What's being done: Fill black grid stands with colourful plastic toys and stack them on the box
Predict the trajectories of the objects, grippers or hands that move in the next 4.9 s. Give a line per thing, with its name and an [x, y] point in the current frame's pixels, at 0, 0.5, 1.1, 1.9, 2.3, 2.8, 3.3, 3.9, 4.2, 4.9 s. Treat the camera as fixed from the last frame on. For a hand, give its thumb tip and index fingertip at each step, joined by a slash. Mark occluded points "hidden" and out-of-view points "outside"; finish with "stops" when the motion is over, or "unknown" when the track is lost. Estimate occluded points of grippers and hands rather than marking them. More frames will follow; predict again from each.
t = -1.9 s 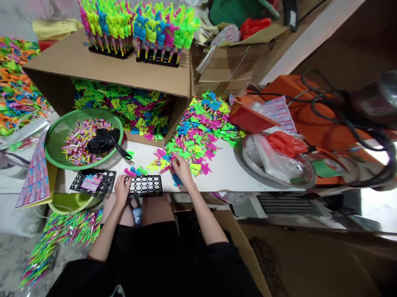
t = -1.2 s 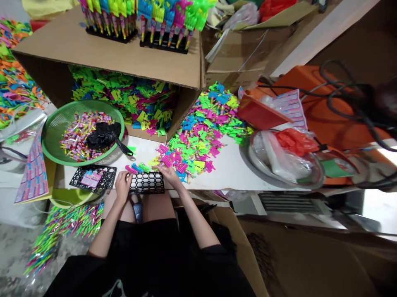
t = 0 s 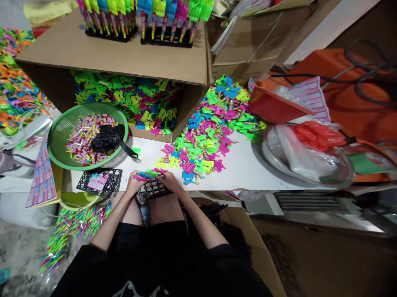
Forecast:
pink plastic toy: hidden hidden hidden hidden hidden hidden [187, 166] [193, 170] [171, 168] [170, 172]
right hand: [155, 176]/[153, 172] [157, 176]/[154, 172] [157, 177]/[155, 174] [155, 175]/[152, 170] [154, 175]/[151, 169] [155, 176]/[152, 171] [178, 173]/[174, 168] [179, 171]/[180, 171] [164, 173]/[165, 173] [163, 174]/[163, 174]

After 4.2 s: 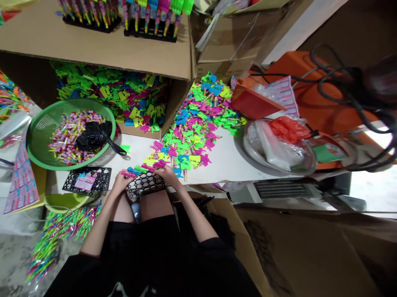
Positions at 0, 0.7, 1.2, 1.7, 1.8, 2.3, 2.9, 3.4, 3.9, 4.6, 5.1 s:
blue plastic toy: [177, 172] [177, 172] [177, 172] [177, 172] [177, 172] [177, 172] [177, 172] [169, 164] [164, 167] [162, 166] [162, 164]
right hand: [153, 170]/[154, 170] [153, 171]/[152, 171] [149, 171]/[149, 171] [148, 172]/[149, 169] [149, 172]/[149, 169] [155, 172]/[154, 170] [175, 167]/[171, 166] [161, 168]/[161, 168] [157, 171]/[157, 168] [157, 171]/[156, 167] [160, 171]/[159, 168]

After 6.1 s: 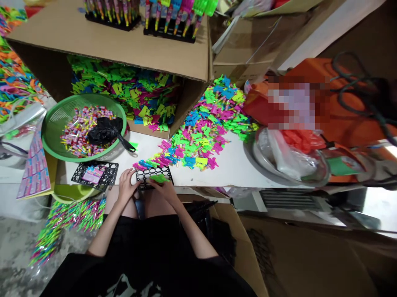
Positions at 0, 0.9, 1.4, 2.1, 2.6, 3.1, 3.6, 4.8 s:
blue plastic toy: [165, 160] [163, 162] [171, 159] [174, 160] [173, 159] [174, 157] [166, 160] hidden
green plastic toy: [159, 178] [140, 173] stops
pink plastic toy: hidden hidden hidden hidden hidden hidden [186, 155] [151, 174]
left hand: [140, 181]/[136, 170] [137, 180]/[137, 175] [135, 174]/[136, 168] [136, 171]/[138, 170] [135, 171]/[136, 169] [132, 174]/[132, 170] [140, 177]/[138, 176] [140, 177]/[139, 176]
right hand: [151, 182]/[150, 179] [138, 176]/[137, 176] [142, 177]/[141, 177] [143, 177]/[141, 178] [143, 177]/[140, 176] [173, 166]/[171, 166] [182, 161]/[182, 160] [146, 176]/[144, 174]

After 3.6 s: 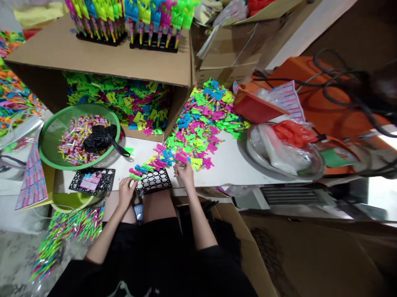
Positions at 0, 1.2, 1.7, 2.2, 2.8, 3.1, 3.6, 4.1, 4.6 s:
pink plastic toy: [181, 158] [148, 178] [144, 175] stops
blue plastic toy: hidden [183, 163] [183, 163] [183, 163] [183, 163] [176, 164] [195, 165] [157, 177] [156, 175]
right hand: [177, 163]/[177, 163] [143, 180]/[141, 179] [142, 180]/[139, 176] [143, 180]/[141, 179] [183, 170]/[181, 164] [185, 166]/[178, 159] [186, 165]/[186, 163] [151, 179]/[151, 179] [151, 179]/[150, 177]

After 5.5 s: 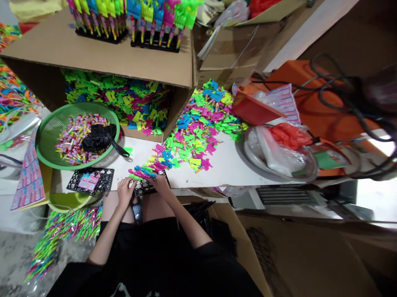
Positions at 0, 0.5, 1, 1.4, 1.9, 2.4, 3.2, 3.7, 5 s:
left hand: [136, 181]/[134, 181] [136, 181]/[134, 180] [136, 181]/[134, 180] [136, 181]/[134, 181] [126, 181]/[127, 176] [142, 176]/[145, 168] [140, 176]/[143, 168] [140, 177]/[143, 169] [141, 176]/[137, 166]

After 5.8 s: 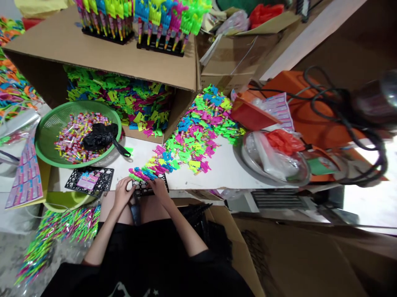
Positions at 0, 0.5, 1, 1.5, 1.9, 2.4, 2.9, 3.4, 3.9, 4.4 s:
green plastic toy: hidden hidden hidden hidden hidden hidden hidden [178, 164] [181, 167] [192, 180]
right hand: [147, 180]/[145, 183] [147, 180]/[146, 187] [148, 183]/[147, 181] [142, 183]/[142, 185] [144, 183]/[143, 185] [143, 183]/[143, 185] [150, 184]/[147, 181] [182, 168]/[176, 161] [186, 168]/[183, 166] [179, 179]/[178, 178]

